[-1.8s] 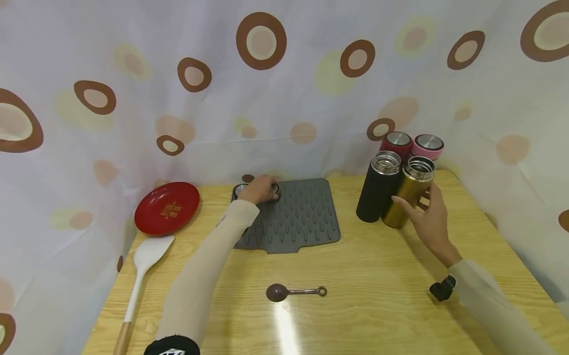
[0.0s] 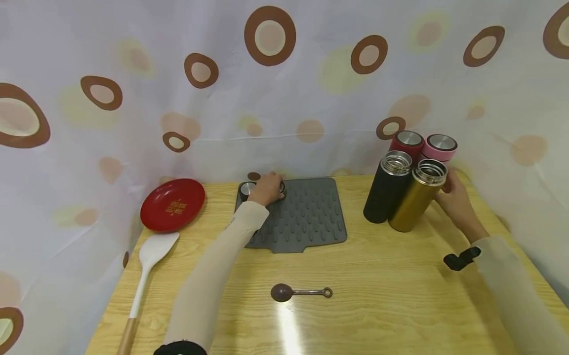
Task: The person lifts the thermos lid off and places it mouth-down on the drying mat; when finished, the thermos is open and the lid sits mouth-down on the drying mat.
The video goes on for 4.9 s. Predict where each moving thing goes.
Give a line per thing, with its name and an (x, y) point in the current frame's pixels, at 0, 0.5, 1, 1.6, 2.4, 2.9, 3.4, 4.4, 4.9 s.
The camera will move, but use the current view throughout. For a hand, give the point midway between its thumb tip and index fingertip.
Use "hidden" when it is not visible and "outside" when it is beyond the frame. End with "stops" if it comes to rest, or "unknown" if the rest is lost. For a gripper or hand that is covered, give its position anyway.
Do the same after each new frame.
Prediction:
pink thermos body: (434, 159) (442, 164) (470, 157) (463, 149) (369, 212) (372, 224) stops
pink thermos lid: (440, 147) (449, 144) (490, 111) (436, 115) (327, 204) (317, 226) (303, 224) (310, 226) (311, 222)
left hand: (289, 190) (289, 189) (290, 190) (294, 179) (326, 202) (321, 229) (318, 221) (322, 226) (325, 228)
right hand: (431, 174) (440, 175) (466, 154) (462, 153) (374, 210) (361, 224) stops

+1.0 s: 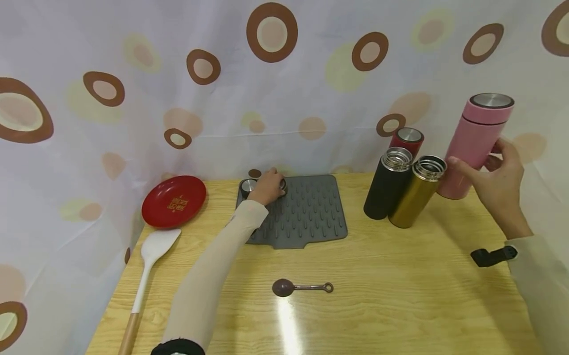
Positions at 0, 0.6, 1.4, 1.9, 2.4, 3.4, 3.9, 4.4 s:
pink thermos body: (469, 154) (463, 144) (370, 207) (373, 218) stops
pink thermos lid: (489, 107) (437, 111) (329, 199) (319, 221) (305, 219) (312, 221) (313, 217) (315, 217)
left hand: (291, 187) (295, 176) (327, 198) (322, 224) (320, 216) (324, 222) (327, 223) (319, 222)
right hand: (465, 151) (462, 149) (375, 205) (362, 219) (355, 216) (357, 219) stops

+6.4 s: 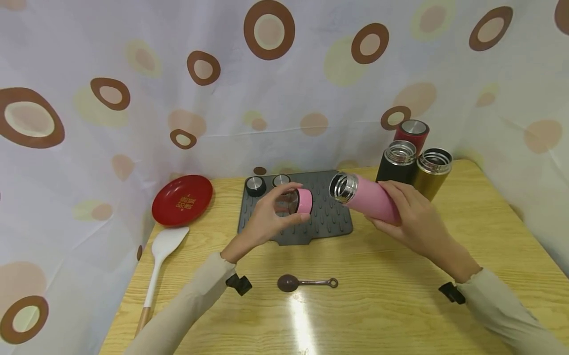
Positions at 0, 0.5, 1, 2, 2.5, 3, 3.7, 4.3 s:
pink thermos body: (371, 199) (425, 177) (492, 162) (461, 170) (461, 164) stops
pink thermos lid: (300, 201) (294, 200) (292, 197) (306, 190) (312, 184) stops
left hand: (310, 201) (306, 199) (305, 196) (317, 188) (322, 182) stops
right hand: (378, 201) (428, 180) (487, 160) (459, 168) (457, 165) (456, 164) (471, 144) (442, 114)

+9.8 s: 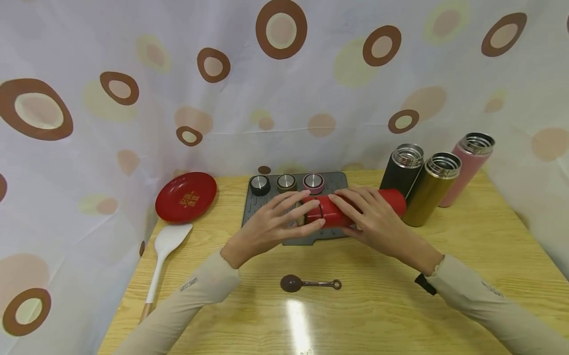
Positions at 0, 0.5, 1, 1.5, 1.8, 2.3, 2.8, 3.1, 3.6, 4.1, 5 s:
left hand: (316, 218) (320, 213) (332, 227) (323, 221) (322, 210) (321, 219) (321, 217) (320, 217) (316, 218) (315, 223) (317, 219)

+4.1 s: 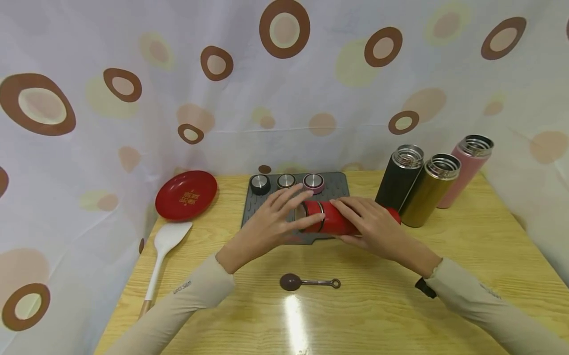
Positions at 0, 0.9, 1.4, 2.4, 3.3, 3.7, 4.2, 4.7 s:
red thermos body: (360, 219) (360, 216) (361, 217) (365, 212) (414, 196) (413, 199) (418, 197) (417, 196)
red thermos lid: (310, 216) (309, 217) (311, 219) (307, 205) (265, 199) (261, 201) stops
left hand: (316, 222) (318, 218) (317, 221) (316, 204) (278, 198) (273, 199) stops
right hand: (339, 221) (339, 219) (342, 221) (345, 212) (414, 189) (415, 191) (419, 189) (421, 190)

